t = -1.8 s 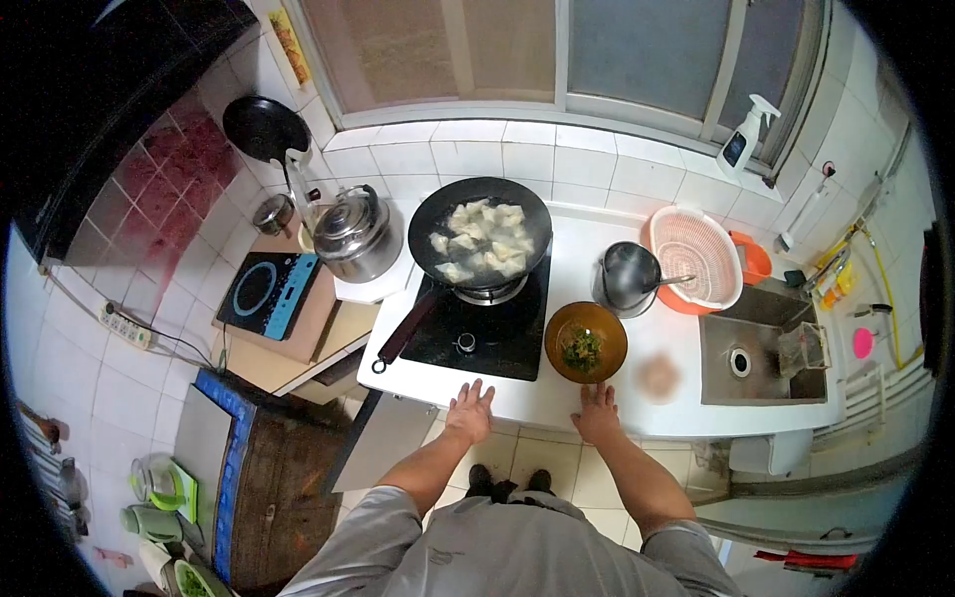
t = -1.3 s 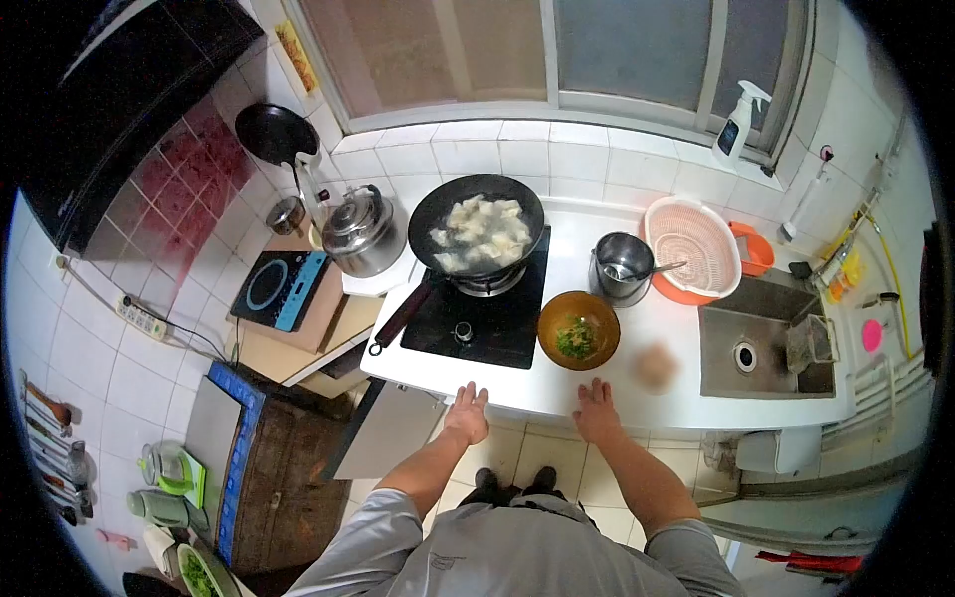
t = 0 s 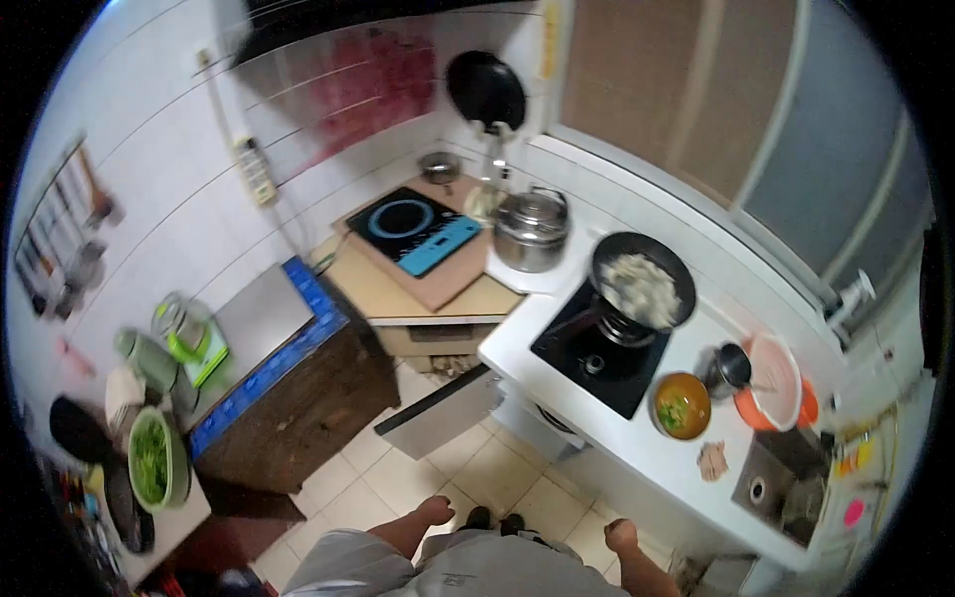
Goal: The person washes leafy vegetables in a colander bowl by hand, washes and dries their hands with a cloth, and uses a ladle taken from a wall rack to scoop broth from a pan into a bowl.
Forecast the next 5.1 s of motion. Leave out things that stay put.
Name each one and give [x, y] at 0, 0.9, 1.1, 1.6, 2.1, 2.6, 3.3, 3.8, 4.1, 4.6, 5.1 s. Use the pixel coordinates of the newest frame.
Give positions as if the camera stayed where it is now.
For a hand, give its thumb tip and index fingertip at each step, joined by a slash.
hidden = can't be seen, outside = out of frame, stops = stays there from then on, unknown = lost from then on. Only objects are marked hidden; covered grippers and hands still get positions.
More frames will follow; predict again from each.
left hand: [451, 512]/[445, 505] [394, 579]/[393, 580] [372, 581]/[371, 583] outside [277, 578]/[284, 582] [164, 525]/[167, 527] [143, 505]/[148, 508] [145, 485]/[126, 477] [159, 481]/[137, 475] [145, 479]/[135, 465] [144, 481]/[132, 461]
right hand: [605, 527]/[609, 531] [523, 512]/[538, 506] [476, 514]/[491, 508] [380, 509]/[392, 503] [309, 487]/[320, 484] [191, 480]/[196, 481] [158, 483]/[150, 470] [143, 475]/[132, 462] [162, 472]/[143, 448] [155, 461]/[146, 445] [154, 455]/[146, 444]

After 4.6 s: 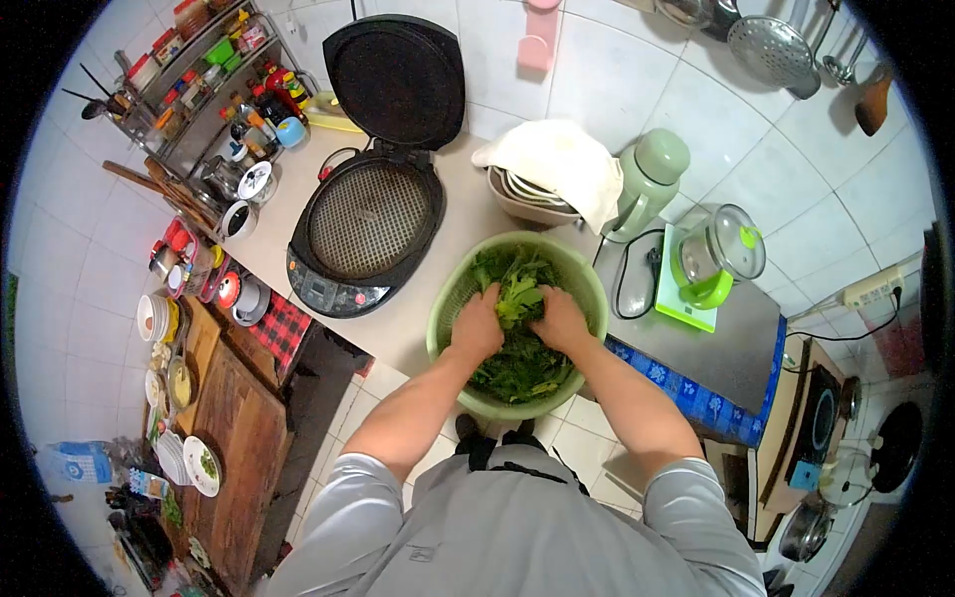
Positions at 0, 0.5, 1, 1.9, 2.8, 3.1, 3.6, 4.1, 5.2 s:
left hand: [493, 326]/[493, 286] [501, 350]/[517, 311] [507, 360]/[491, 304] [488, 319]/[500, 284] [501, 388]/[503, 341] [494, 359]/[501, 330] [493, 343]/[503, 307] [521, 363]/[513, 307] [529, 367]/[501, 314]
right hand: [534, 326]/[541, 286] [560, 345]/[562, 315] [534, 357]/[529, 296] [547, 313]/[553, 294] [551, 388]/[531, 329] [548, 334]/[534, 312] [558, 324]/[541, 294] [538, 374]/[538, 305] [531, 344]/[548, 293]

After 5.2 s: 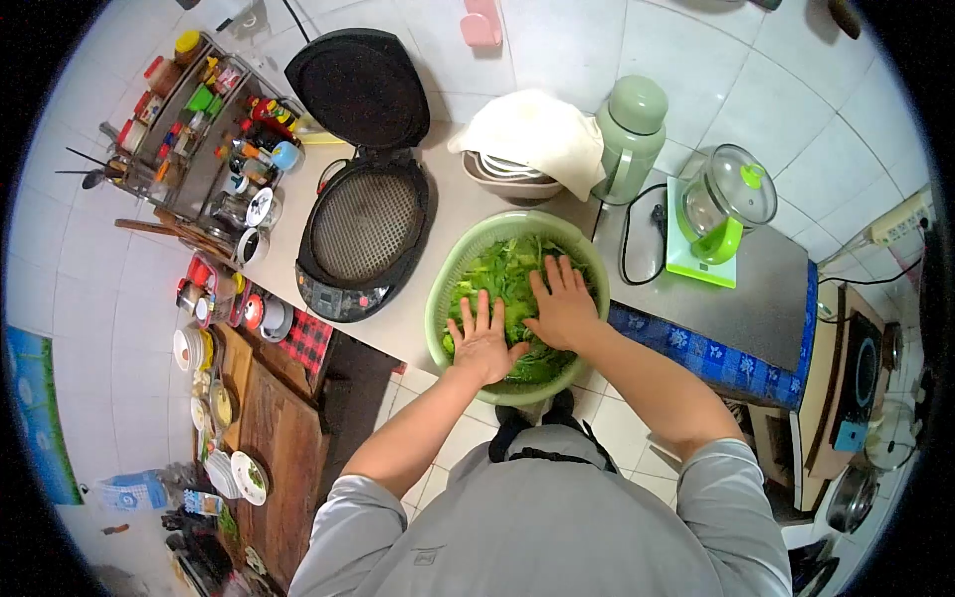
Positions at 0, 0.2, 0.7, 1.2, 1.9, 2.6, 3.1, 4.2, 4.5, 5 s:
left hand: [528, 347]/[495, 297] [527, 345]/[494, 299] [519, 350]/[506, 307] [511, 337]/[482, 304] [508, 332]/[507, 313] [458, 303]/[496, 299] [462, 336]/[456, 311] [458, 355]/[451, 338] [454, 357]/[449, 336] [454, 366]/[452, 335]
right hand: [528, 323]/[539, 269] [525, 317]/[548, 269] [521, 334]/[517, 293] [528, 300]/[529, 263] [524, 311]/[514, 296] [503, 329]/[504, 326] [542, 333]/[545, 330] [552, 328]/[555, 321] [585, 297]/[571, 279] [602, 314]/[604, 301]

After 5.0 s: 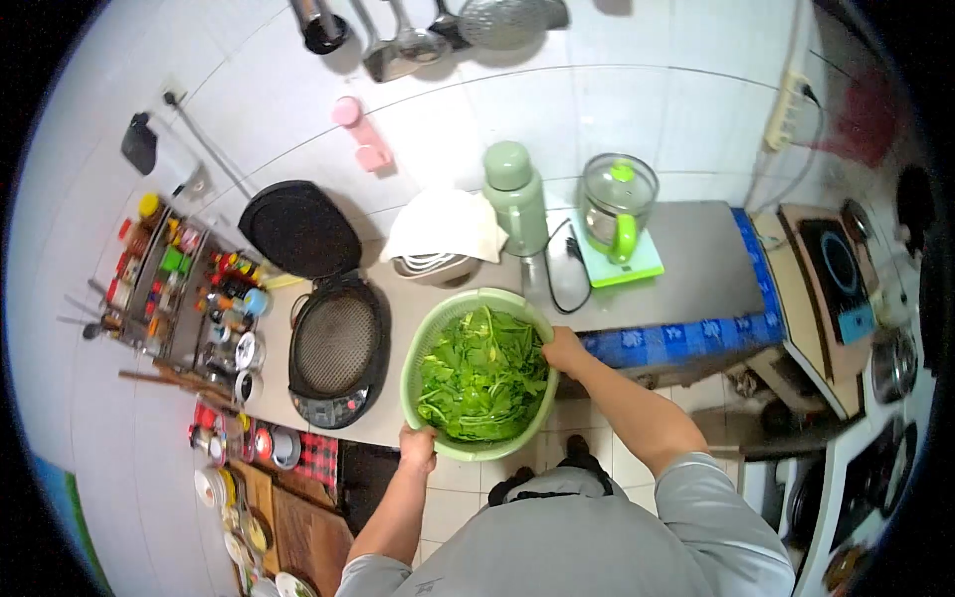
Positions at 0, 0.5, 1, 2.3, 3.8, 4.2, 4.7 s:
light green plastic colander basin: [479, 375] [606, 455] outside hidden hidden hidden hidden
bunch of leafy green vegetables: [479, 375] [607, 462] outside hidden hidden hidden hidden
left hand: [435, 430]/[427, 407] [529, 468]/[550, 441] [715, 588]/[732, 574] unknown
right hand: [544, 345]/[544, 335] [665, 496]/[670, 484] outside unknown

